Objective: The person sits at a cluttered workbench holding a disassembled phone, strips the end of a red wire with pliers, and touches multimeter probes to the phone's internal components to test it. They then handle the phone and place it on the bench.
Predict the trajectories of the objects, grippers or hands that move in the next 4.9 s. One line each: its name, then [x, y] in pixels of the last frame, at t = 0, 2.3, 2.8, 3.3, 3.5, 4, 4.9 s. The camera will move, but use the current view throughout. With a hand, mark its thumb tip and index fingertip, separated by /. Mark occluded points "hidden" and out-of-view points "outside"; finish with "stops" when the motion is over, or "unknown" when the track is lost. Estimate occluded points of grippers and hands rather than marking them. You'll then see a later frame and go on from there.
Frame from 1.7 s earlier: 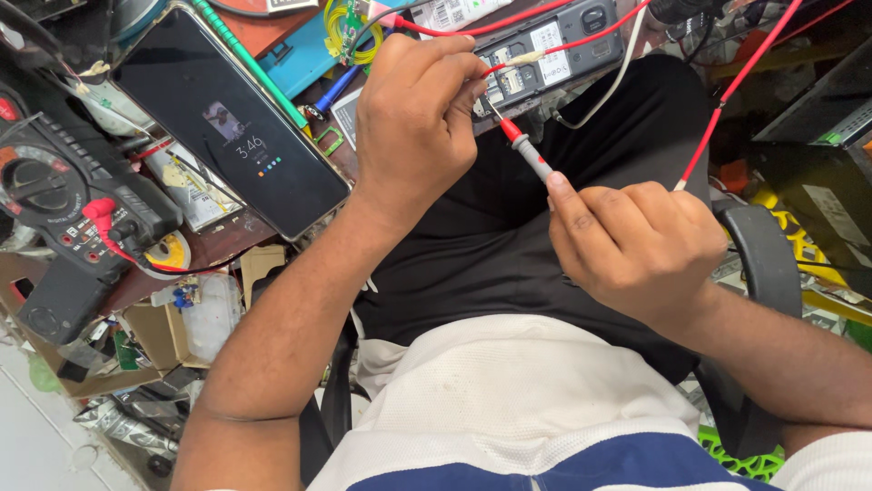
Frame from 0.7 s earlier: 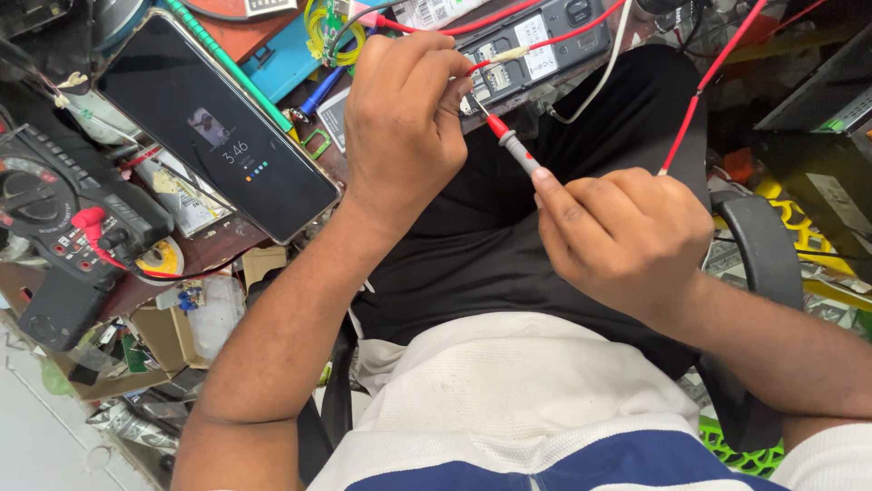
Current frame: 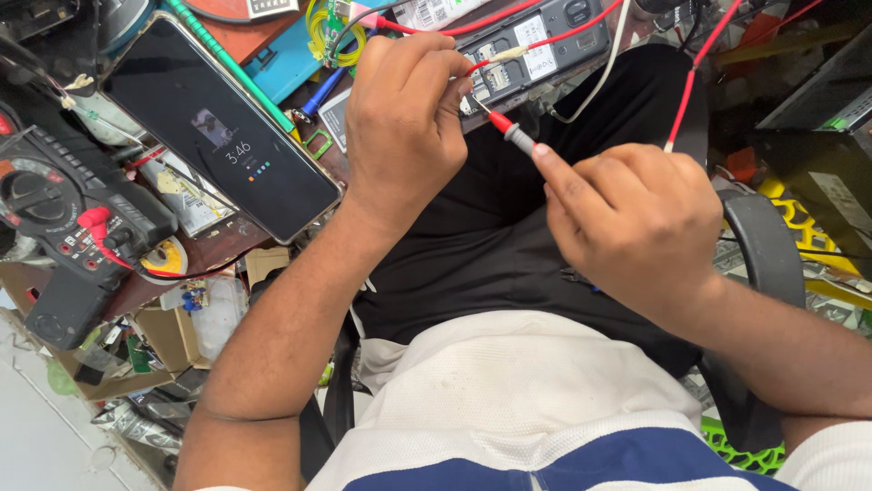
grey and red multimeter probe: [529, 146] [568, 139] stops
red phone battery: hidden hidden hidden hidden [689, 0] outside [518, 53]

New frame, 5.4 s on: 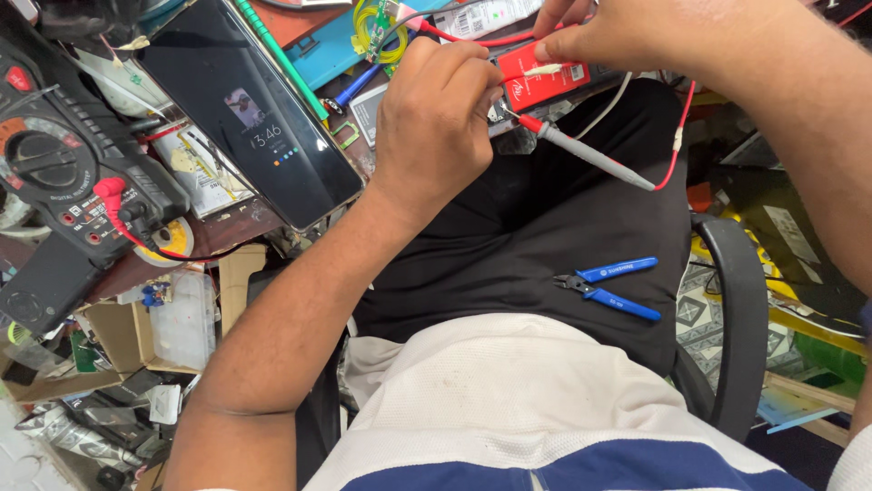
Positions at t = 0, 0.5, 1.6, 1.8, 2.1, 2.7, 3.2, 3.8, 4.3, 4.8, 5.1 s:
grey and red multimeter probe: [585, 151] [585, 151] [554, 190] [561, 186] [577, 175] [578, 167] [574, 168] stops
thin red wire with taped joint: [544, 70] [544, 69] [540, 70] [539, 69] [539, 71] [540, 73] [544, 72] [545, 73] [544, 77] [567, 80] [567, 80]
left hand: [490, 91]/[490, 81] [490, 90]/[492, 79] [490, 95]/[492, 82] [491, 96]/[493, 82] [495, 96]/[496, 81] [494, 96]/[496, 82] [493, 96]/[497, 80] [495, 99]/[502, 77] [483, 105]/[498, 84] [513, 146]/[520, 55] [523, 123]/[544, 37]
right hand: [544, 51]/[555, 31] [664, 32]/[667, 16] [553, 216]/[563, 198] [544, 196]/[551, 179] [536, 159]/[547, 137] [527, 149]/[546, 124] stops

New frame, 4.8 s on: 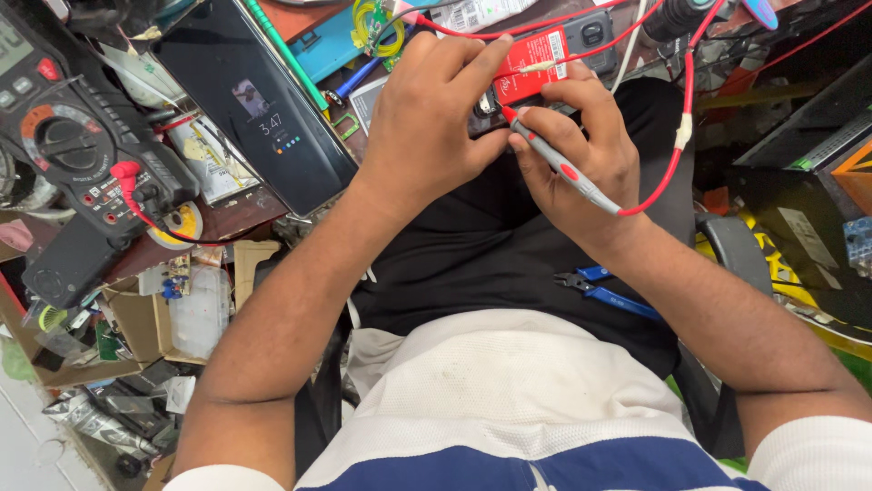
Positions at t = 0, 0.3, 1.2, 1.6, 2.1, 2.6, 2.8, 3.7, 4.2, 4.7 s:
grey and red multimeter probe: [557, 162] [560, 159] [568, 161] [564, 163] [540, 177] [585, 157] stops
red phone battery: [529, 65] [532, 64] [532, 85] [543, 77] [550, 80] [556, 76] [558, 78] [577, 58] [556, 64] [533, 72]
left hand: [502, 133]/[504, 40] [513, 111]/[528, 22] [545, 61]/[569, 39] [518, 61]/[568, 40] [523, 71]/[552, 49] [565, 54]/[561, 41] [589, 45]/[557, 37] [565, 48]/[550, 31] [542, 48]/[530, 39] [470, 101]/[544, 24]
right hand: [509, 136]/[529, 115] [509, 133]/[529, 112] [524, 124]/[539, 96] [523, 121]/[543, 93] [515, 127]/[532, 88] [558, 100]/[586, 56] [571, 100]/[611, 54] [587, 52]/[602, 56] [582, 69]/[600, 57] [578, 100]/[591, 75]

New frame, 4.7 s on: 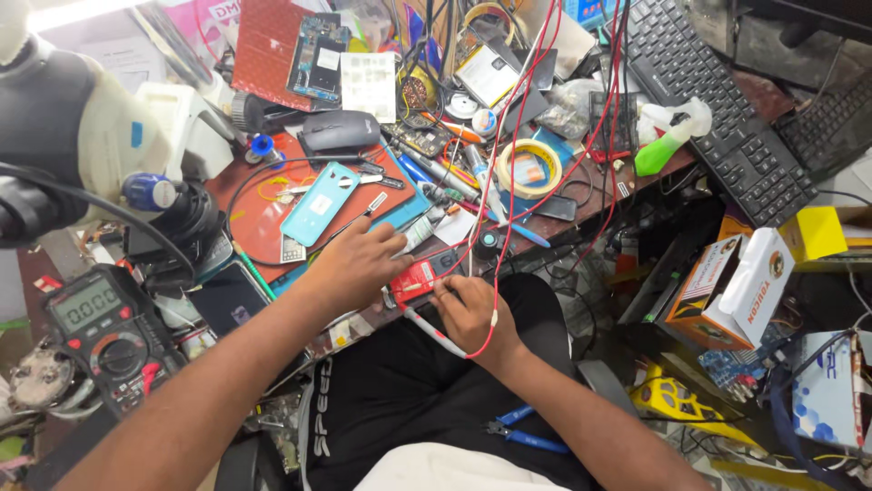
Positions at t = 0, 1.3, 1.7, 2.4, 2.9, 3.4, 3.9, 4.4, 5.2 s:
left hand: [374, 307]/[409, 262] [398, 326]/[376, 267] [396, 323]/[374, 266] [398, 321]/[377, 270] [411, 346]/[387, 295] [422, 354]/[375, 294] [420, 339]/[380, 295] stops
right hand: [436, 300]/[438, 286] [439, 301]/[446, 270] [439, 305]/[445, 270] [433, 303]/[443, 272] [433, 327]/[433, 292] [432, 334]/[429, 300] [439, 325]/[437, 297] stops

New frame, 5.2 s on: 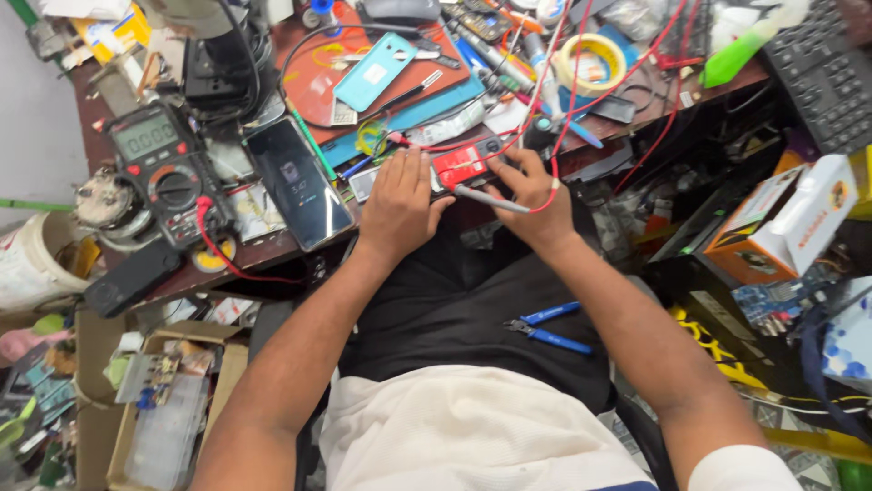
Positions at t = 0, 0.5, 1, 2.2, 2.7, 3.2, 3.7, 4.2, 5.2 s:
right hand: [479, 183]/[482, 147] [477, 188]/[480, 147] [479, 188]/[481, 150] [479, 191]/[458, 152] [479, 195]/[459, 150] [479, 194]/[460, 153] stops

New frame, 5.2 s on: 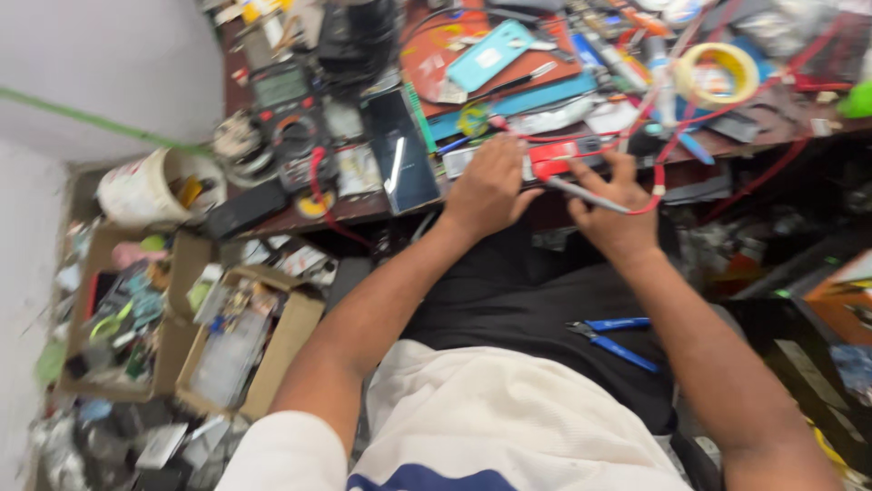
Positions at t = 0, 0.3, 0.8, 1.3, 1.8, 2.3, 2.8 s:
black smartphone: [401, 150] [401, 150] [401, 150] [401, 150] [402, 141] [408, 166] [453, 188]
left hand: [550, 189]/[532, 129] [548, 189]/[528, 129] [549, 190]/[528, 129] [548, 193]/[533, 131] [433, 184]/[435, 154] [449, 198]/[451, 187] [489, 240]/[495, 227]
right hand: [568, 190]/[564, 147] [566, 192]/[565, 151] [564, 192]/[566, 154] [567, 196]/[562, 151] [579, 236]/[594, 177] [552, 305]/[564, 277] [521, 288]/[490, 262]

